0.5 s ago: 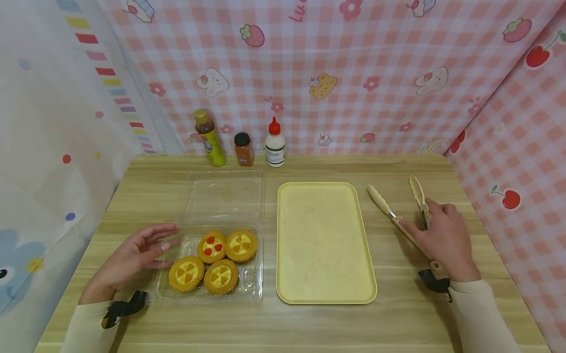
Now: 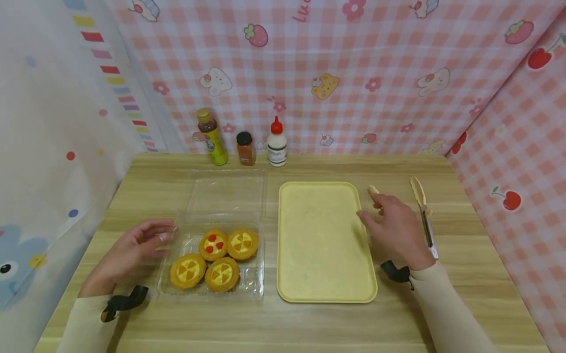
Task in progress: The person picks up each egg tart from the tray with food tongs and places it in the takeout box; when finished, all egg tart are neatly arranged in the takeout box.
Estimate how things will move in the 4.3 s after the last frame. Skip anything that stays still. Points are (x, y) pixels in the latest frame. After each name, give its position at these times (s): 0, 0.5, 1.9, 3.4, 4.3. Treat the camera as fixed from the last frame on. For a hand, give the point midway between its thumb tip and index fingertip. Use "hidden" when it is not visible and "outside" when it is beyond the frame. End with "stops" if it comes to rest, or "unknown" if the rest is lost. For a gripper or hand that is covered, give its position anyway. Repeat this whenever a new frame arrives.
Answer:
left hand: (175, 226) (174, 219) (180, 215) unknown
right hand: (359, 203) (304, 204) (259, 208) (258, 208) (260, 231)

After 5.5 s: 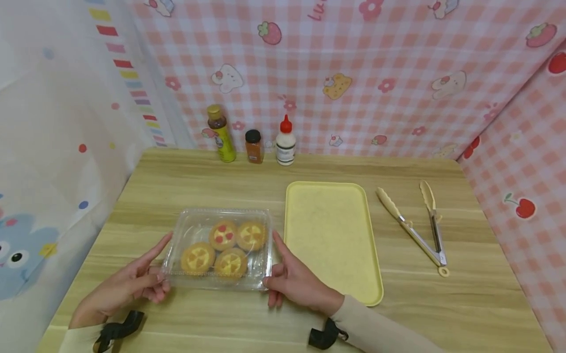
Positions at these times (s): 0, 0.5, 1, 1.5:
left hand: (170, 250) (174, 264) (173, 273) (172, 274)
right hand: (268, 250) (265, 267) (265, 279) (265, 279)

